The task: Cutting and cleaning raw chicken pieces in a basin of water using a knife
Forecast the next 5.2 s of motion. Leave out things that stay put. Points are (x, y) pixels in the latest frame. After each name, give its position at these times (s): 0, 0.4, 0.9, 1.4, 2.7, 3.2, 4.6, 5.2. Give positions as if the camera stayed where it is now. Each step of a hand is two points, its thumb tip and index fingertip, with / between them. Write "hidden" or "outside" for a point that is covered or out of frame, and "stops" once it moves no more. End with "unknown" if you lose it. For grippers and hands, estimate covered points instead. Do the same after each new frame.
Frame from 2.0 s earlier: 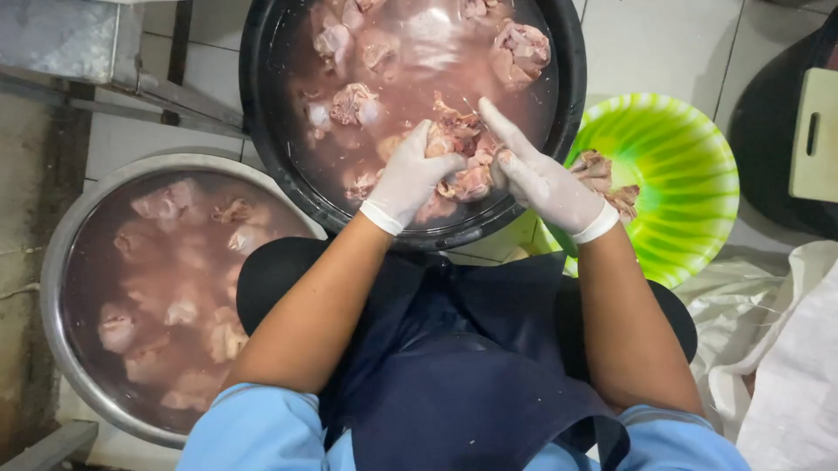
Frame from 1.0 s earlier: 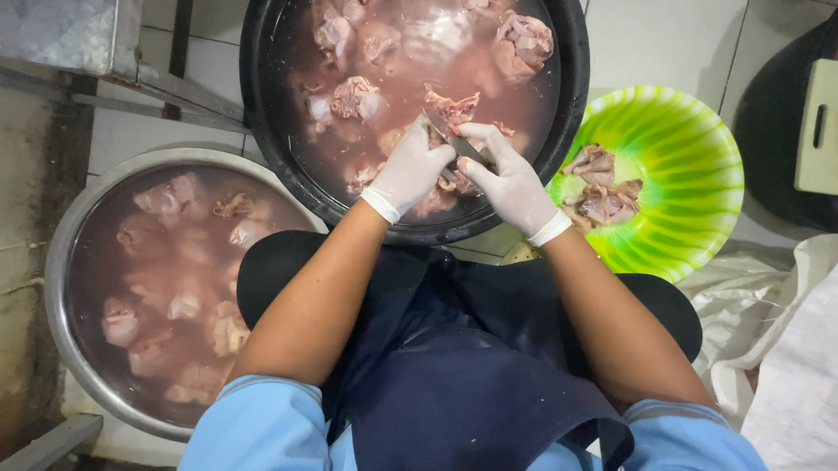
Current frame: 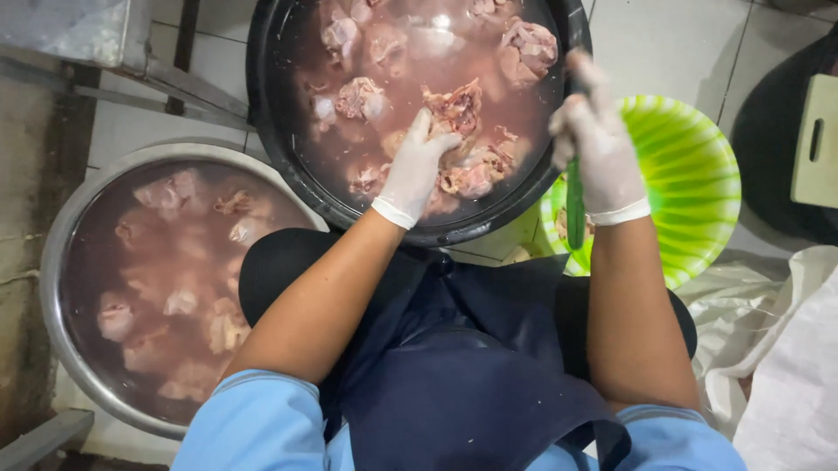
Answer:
green-handled knife: (574, 164) (559, 208) (477, 144) (546, 110) (535, 177) (532, 162) (645, 119) (619, 112)
ragged raw chicken piece: (456, 124) (461, 128) (474, 124) (502, 151) (505, 145) (483, 147) (496, 167) (488, 190)
left hand: (458, 136)/(425, 105) (453, 145)/(432, 101) (448, 150)/(456, 123) (466, 161)/(471, 121) (471, 145)/(469, 84) (474, 154)/(476, 104) (475, 176)/(475, 144) (467, 221)/(461, 183)
right hand: (570, 103)/(573, 55) (530, 140)/(520, 109) (465, 155)/(467, 119) (530, 116)/(537, 84) (510, 139)/(508, 105) (499, 142)/(500, 111) (636, 139)/(641, 151) (610, 132)/(623, 146)

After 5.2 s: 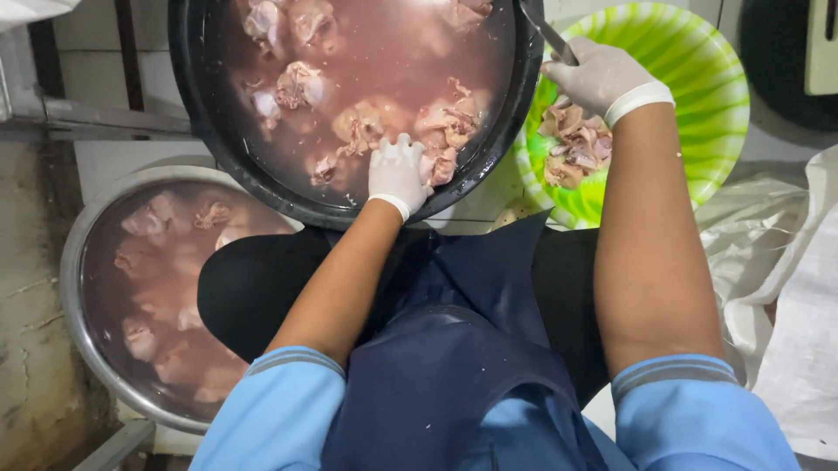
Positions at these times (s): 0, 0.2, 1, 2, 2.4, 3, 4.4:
green-handled knife: (555, 39) (549, 46) (548, 41) (535, 47) (525, 46) (531, 50) (519, 48)
ragged raw chicken piece: (435, 157) (427, 159) (414, 133) (391, 43) stops
yellowish raw chicken piece: (367, 124) (367, 124) (367, 124) (367, 124) (397, 119) (391, 125) (428, 117)
left hand: (431, 191)/(417, 152) (430, 182)/(413, 152) (395, 121)/(400, 123) (382, 137)/(343, 104) (380, 122)/(367, 123) (366, 110)/(341, 115) (426, 103)/(411, 94)
right hand: (548, 66)/(569, 78) (540, 73)/(562, 81) (542, 69)/(560, 67) (529, 74)/(548, 74) (520, 74)/(543, 74) (525, 75)/(544, 82) (517, 73)/(537, 74)

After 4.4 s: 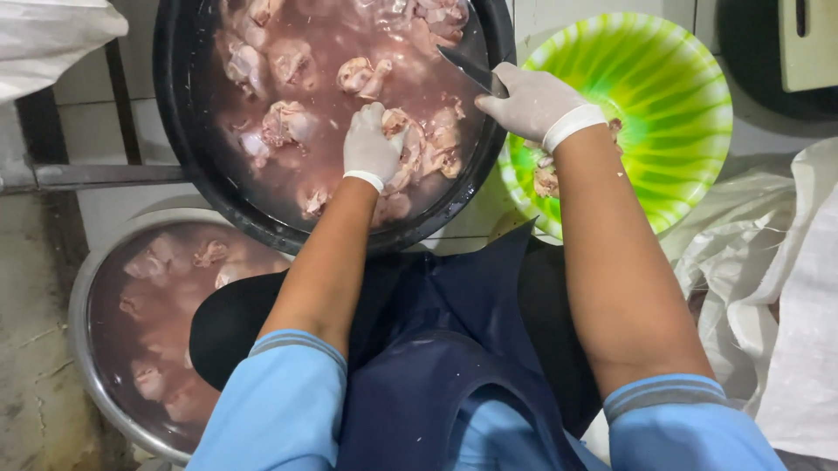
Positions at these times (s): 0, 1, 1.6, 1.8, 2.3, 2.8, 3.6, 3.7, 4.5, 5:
green-handled knife: (479, 76) (484, 72) (476, 79) (473, 75) (477, 75) (479, 78) (472, 73) (470, 74) (441, 126) (438, 154)
yellowish raw chicken piece: (403, 144) (443, 101) stops
pink raw chicken piece: (288, 123) (288, 123) (288, 123) (288, 123) (327, 72) (403, 56) stops
large raw chicken thigh: hidden hidden hidden hidden hidden hidden (317, 153) (314, 166) (385, 151) (400, 196)
left hand: (401, 130)/(386, 123) (351, 96)/(384, 70) (326, 206)/(320, 168) (336, 201)/(315, 165) (335, 64)/(333, 67) (345, 140)/(319, 97) (321, 164)/(300, 151) (318, 167)/(322, 160) (362, 157)/(358, 178) (384, 185)/(391, 193)
right hand: (479, 100)/(501, 98) (481, 101)/(499, 88) (477, 108)/(495, 98) (475, 104)/(499, 106) (479, 103)/(504, 102) (482, 106)/(506, 108) (478, 101)/(493, 90) (479, 101)/(491, 90) (409, 159)/(431, 117) (446, 173)/(447, 168)

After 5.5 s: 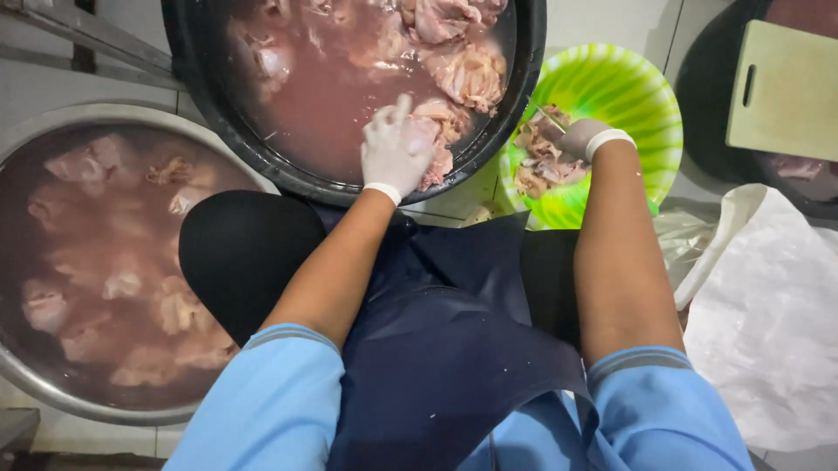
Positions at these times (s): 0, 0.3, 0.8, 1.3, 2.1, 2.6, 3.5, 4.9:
green-handled knife: (557, 123) (508, 113) (449, 141) (435, 128) (481, 196) (465, 210) (458, 220) (456, 207)
large raw chicken thigh: (429, 144) (434, 148) (432, 169) (421, 156) (424, 140) (416, 140) stops
left hand: (430, 148)/(406, 95) (431, 154)/(415, 127) (433, 136)/(427, 130) (405, 151)/(406, 135) (398, 132)/(419, 87) (404, 110)/(404, 85) (405, 98)/(399, 78) (413, 121)/(414, 86)
right hand: (552, 149)/(568, 156) (487, 130)/(497, 128) (431, 141)/(440, 134) (419, 137)/(436, 140) (471, 124)/(465, 107) (455, 146)/(440, 110) (417, 162)/(414, 113) (426, 148)/(422, 117)

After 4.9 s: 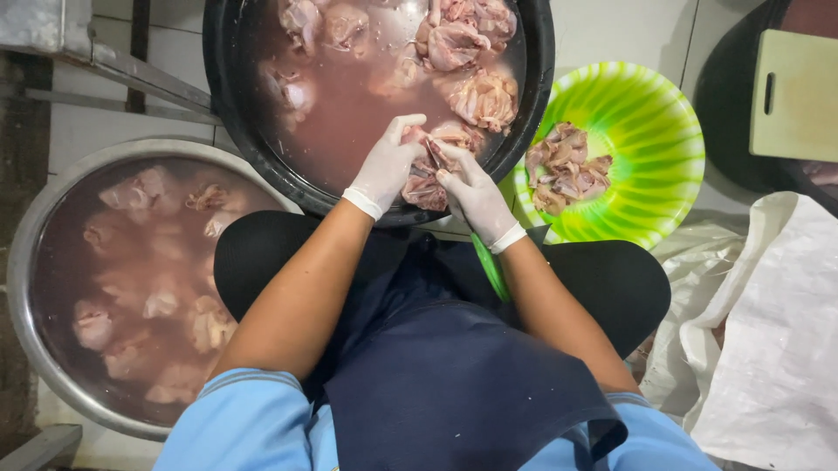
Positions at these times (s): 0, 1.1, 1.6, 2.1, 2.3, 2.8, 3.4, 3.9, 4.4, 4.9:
green-handled knife: (471, 229) (520, 187) (492, 211) (497, 220) (514, 214) (492, 216) (528, 177) (510, 216) (510, 214) (528, 220)
large raw chicken thigh: (426, 170) (432, 158) (419, 153) (437, 161) (435, 161) (437, 158) (430, 159) (437, 154) (448, 162) (451, 163)
left hand: (428, 148)/(427, 116) (421, 146)/(414, 118) (403, 120)/(402, 95) (434, 134)/(436, 120) (425, 136)/(427, 123) (430, 134)/(430, 121) (419, 131)/(413, 125) (406, 94)/(435, 119) (468, 144)/(469, 112) (449, 127)/(459, 129)
right hand: (440, 173)/(435, 145) (527, 111)/(537, 90) (474, 137)/(476, 147) (479, 145)/(473, 117) (510, 133)/(511, 101) (482, 140)/(472, 109) (549, 92)/(558, 69) (504, 139)/(485, 86) (494, 132)/(478, 131) (516, 136)/(489, 132)

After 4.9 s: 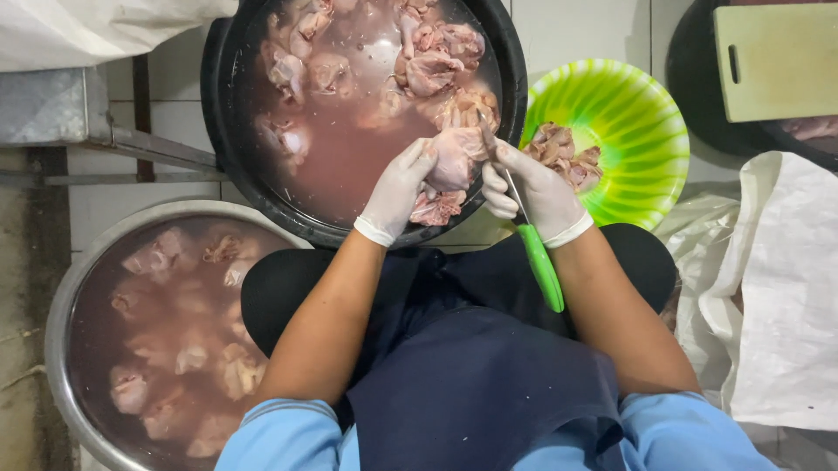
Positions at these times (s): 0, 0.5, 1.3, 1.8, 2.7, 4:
green-handled knife: (524, 220) (551, 207) (481, 235) (472, 218) (480, 194) (553, 121)
large raw chicken thigh: (444, 181) (435, 193) (429, 190) (428, 188) (439, 190) (445, 171)
chicken skin scrap: (457, 154) (515, 121) (556, 151) (556, 151) (556, 151) hidden
left hand: (436, 148)/(447, 149) (417, 159)/(431, 143) (419, 205)/(406, 190) (425, 203)/(418, 200) (426, 195)/(419, 197) (361, 181)/(347, 148)
right hand: (498, 147)/(474, 147) (547, 119)/(549, 167) (440, 210)/(454, 199) (446, 207)/(457, 178) (458, 186)/(468, 185) (525, 101)/(544, 105)

